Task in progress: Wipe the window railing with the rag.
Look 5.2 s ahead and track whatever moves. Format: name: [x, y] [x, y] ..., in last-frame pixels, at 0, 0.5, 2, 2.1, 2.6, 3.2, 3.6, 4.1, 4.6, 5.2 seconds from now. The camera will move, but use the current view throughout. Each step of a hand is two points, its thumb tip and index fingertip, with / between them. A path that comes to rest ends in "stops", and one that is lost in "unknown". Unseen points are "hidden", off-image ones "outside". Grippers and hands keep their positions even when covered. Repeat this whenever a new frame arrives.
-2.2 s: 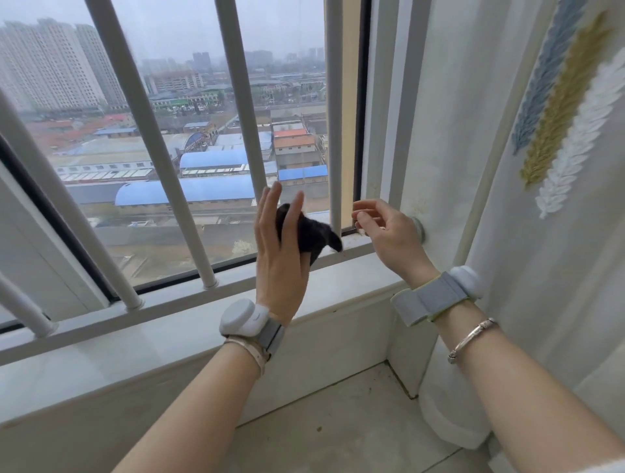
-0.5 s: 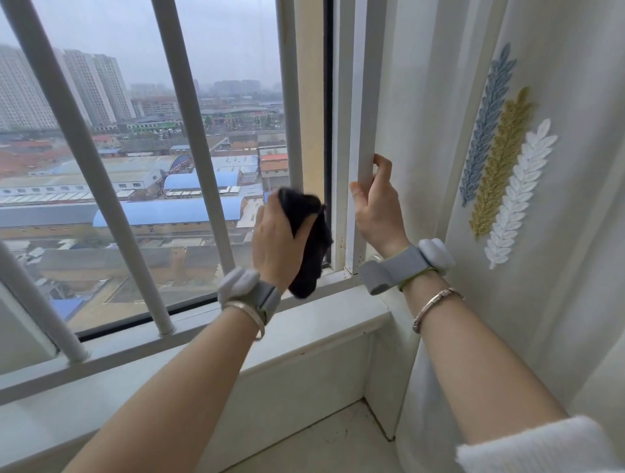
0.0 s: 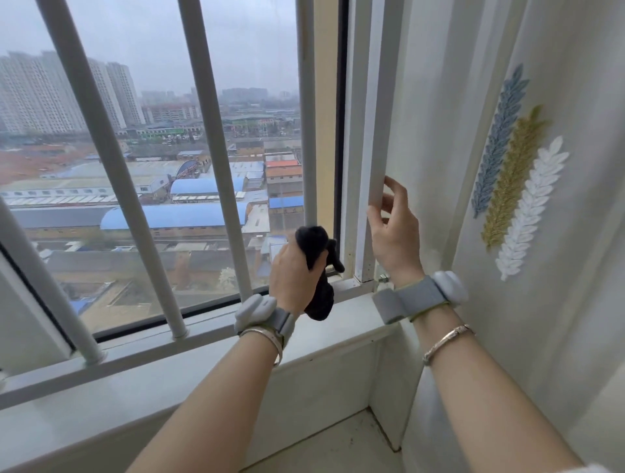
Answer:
black rag: [318, 268] [317, 301] [361, 242] [358, 277] [366, 250] [377, 223] [364, 264] [357, 304] [344, 312] [325, 318]
left hand: [322, 251]/[306, 242] [326, 307]/[316, 286] [296, 304]/[303, 289] [296, 305]/[302, 291] [296, 304]/[302, 290] [297, 300]/[303, 287] [298, 299]/[303, 285] [297, 299]/[304, 285] [297, 298]/[304, 280] [292, 312]/[298, 294]
right hand: [369, 202]/[381, 178] [322, 295]/[323, 282] [355, 221]/[346, 214] [359, 266]/[347, 248] [366, 236]/[354, 222] [386, 191]/[369, 177] [365, 239]/[357, 228] [368, 297]/[348, 277] [358, 306]/[352, 276] [332, 316]/[326, 286]

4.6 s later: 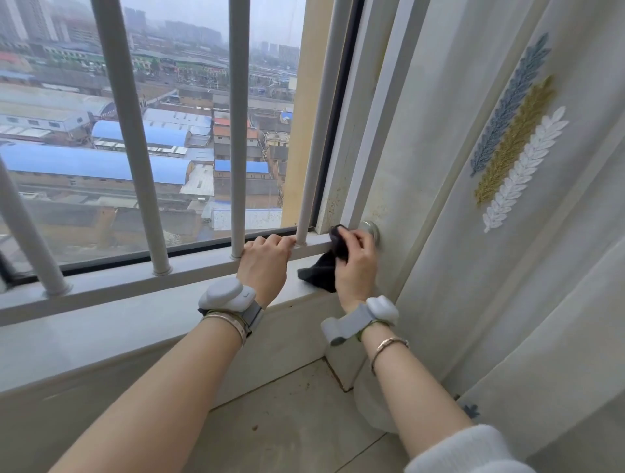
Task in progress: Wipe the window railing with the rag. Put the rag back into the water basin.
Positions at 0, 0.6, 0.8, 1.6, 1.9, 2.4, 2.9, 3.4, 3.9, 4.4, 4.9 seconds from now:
black rag: [327, 263] [310, 267] [317, 268] outside hidden hidden hidden hidden hidden hidden hidden
left hand: [286, 245]/[292, 229] [276, 261]/[284, 243] [292, 254]/[299, 240] outside unknown
right hand: [341, 258]/[339, 230] [316, 266]/[314, 237] [326, 257]/[319, 233] outside unknown

